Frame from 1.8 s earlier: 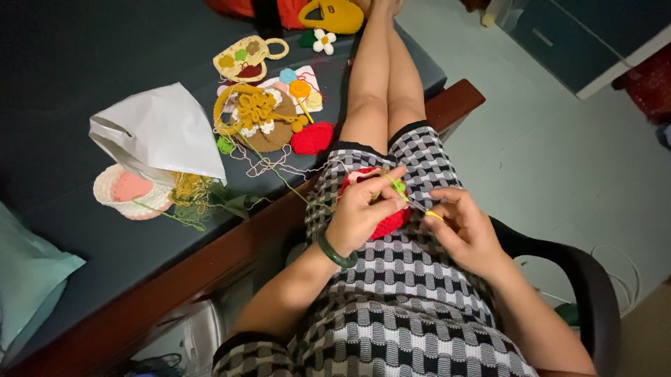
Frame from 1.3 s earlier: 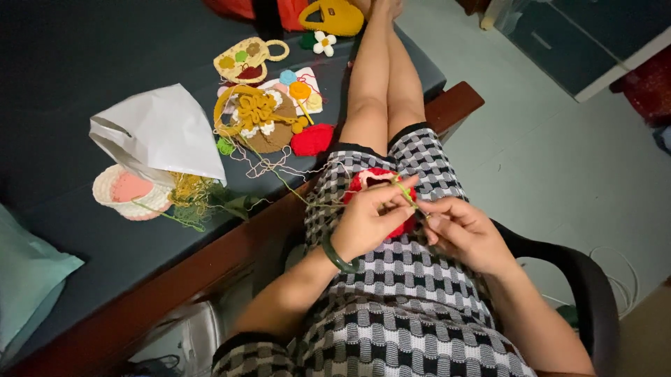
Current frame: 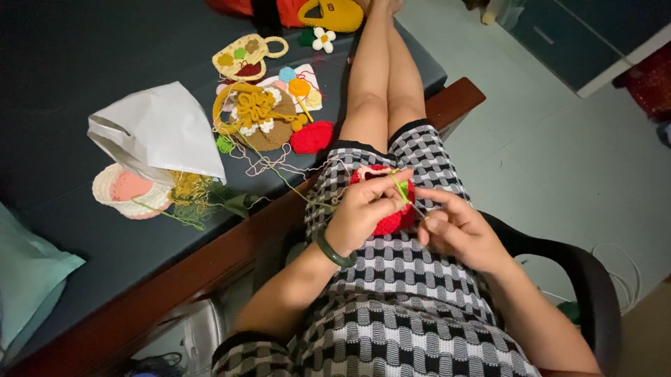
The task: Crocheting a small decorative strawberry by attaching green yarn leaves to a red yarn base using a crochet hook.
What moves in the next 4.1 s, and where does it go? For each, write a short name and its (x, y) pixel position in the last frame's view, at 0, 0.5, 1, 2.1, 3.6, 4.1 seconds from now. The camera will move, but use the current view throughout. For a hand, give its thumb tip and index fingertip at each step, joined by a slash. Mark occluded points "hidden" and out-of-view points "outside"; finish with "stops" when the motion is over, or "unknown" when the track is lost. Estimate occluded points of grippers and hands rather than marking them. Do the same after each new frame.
yellow-handled crochet hook: (426, 218) (423, 217) (425, 211) (437, 230) (430, 214) (426, 213)
left hand: (400, 205)/(408, 170) (403, 204)/(421, 186) (404, 207)/(400, 164) (412, 214)/(416, 183) (409, 210)/(412, 197) (406, 208)/(412, 195)
right hand: (432, 223)/(418, 191) (429, 217)/(415, 203) (426, 219)/(430, 191) (439, 220)/(424, 193) (428, 219)/(418, 199) (437, 223)/(424, 211)

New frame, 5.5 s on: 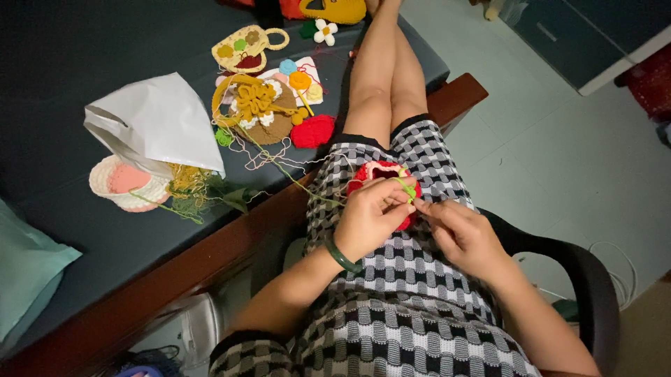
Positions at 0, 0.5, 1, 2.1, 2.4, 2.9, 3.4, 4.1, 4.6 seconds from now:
left hand: (410, 206)/(413, 184) (415, 203)/(413, 181) (409, 207)/(408, 168) (406, 211)/(414, 176) (403, 212)/(415, 174) (399, 215)/(414, 177) (409, 218)/(421, 182) (414, 215)/(424, 178) (406, 206)/(418, 178)
right hand: (434, 222)/(422, 213) (428, 216)/(421, 208) (428, 216)/(418, 200) (432, 221)/(424, 200) (430, 225)/(427, 214) (438, 225)/(426, 219) (435, 227)/(417, 207) (436, 224)/(422, 210) (429, 215)/(418, 191)

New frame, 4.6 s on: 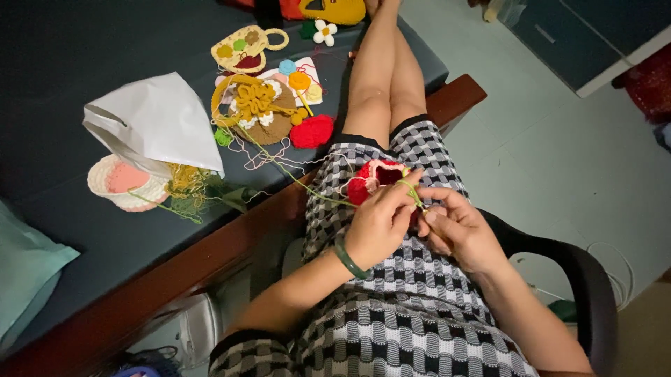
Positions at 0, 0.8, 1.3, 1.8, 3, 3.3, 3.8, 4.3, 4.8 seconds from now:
left hand: (406, 205)/(419, 177) (414, 208)/(413, 163) (409, 208)/(417, 166) (404, 209)/(418, 174) (405, 202)/(406, 181) (415, 203)/(405, 168) (407, 205)/(403, 162) (404, 202)/(405, 161) (409, 209)/(411, 164)
right hand: (429, 215)/(418, 191) (435, 213)/(429, 192) (431, 217)/(422, 204) (445, 221)/(426, 213) (436, 219)/(424, 212) (429, 208)/(426, 197) (440, 218)/(423, 208) (435, 220)/(421, 207) (436, 223)/(421, 207)

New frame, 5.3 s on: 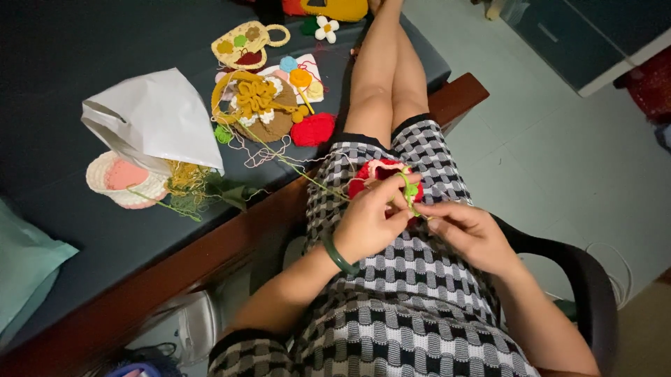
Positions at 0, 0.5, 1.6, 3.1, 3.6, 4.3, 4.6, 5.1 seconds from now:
yellow-handled crochet hook: (427, 218) (428, 212) (439, 213) (435, 214) (442, 219) (438, 219) (433, 220) (426, 210)
left hand: (412, 213)/(420, 180) (414, 210)/(409, 163) (406, 213)/(405, 163) (399, 214)/(407, 167) (402, 215)/(413, 170) (411, 217)/(416, 173) (415, 215)/(417, 172) (415, 209)/(409, 166)
right hand: (433, 222)/(417, 209) (429, 219)/(435, 189) (437, 223)/(448, 185) (443, 218)/(447, 191) (445, 227)/(448, 189) (442, 227)/(433, 196) (438, 226)/(423, 210) (431, 212)/(430, 194)

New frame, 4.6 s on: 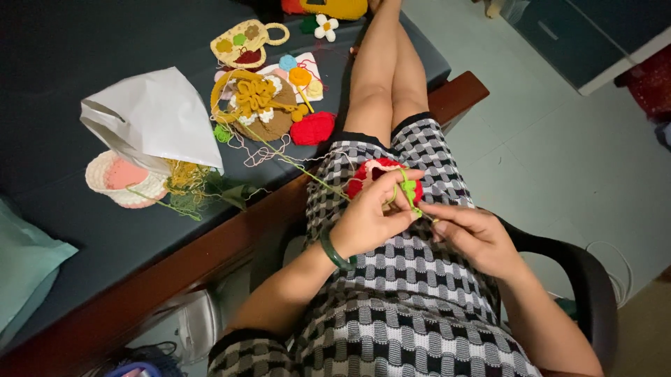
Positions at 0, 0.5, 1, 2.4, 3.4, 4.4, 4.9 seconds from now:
yellow-handled crochet hook: (434, 220) (427, 211) (430, 211) (431, 220) (428, 212) (422, 216) (420, 215)
left hand: (416, 216)/(418, 172) (416, 210)/(410, 166) (407, 209)/(399, 158) (408, 216)/(420, 173) (405, 210)/(417, 166) (401, 208)/(414, 170) (401, 208)/(412, 173)
right hand: (439, 226)/(424, 211) (432, 213)/(431, 194) (428, 218)/(443, 199) (440, 223)/(422, 208) (443, 221)/(426, 214) (441, 228)/(416, 214) (443, 231)/(415, 215)

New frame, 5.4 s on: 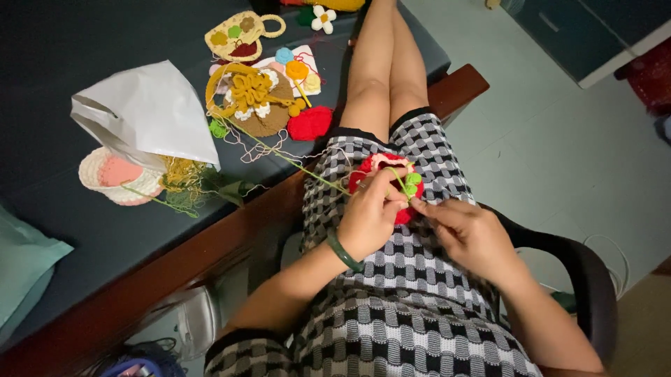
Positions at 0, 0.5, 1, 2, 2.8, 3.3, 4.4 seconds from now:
yellow-handled crochet hook: (420, 205) (421, 202) (424, 205) (428, 213) (424, 214) (427, 208) (431, 214)
left hand: (402, 203)/(405, 174) (408, 203)/(398, 171) (412, 202)/(395, 165) (399, 197)/(398, 161) (408, 212)/(415, 186) (407, 209)/(407, 160) (412, 208)/(416, 166)
right hand: (438, 226)/(420, 213) (433, 222)/(420, 209) (427, 208)/(424, 194) (433, 221)/(418, 206) (428, 221)/(415, 208) (426, 217)/(436, 187) (440, 221)/(422, 204)

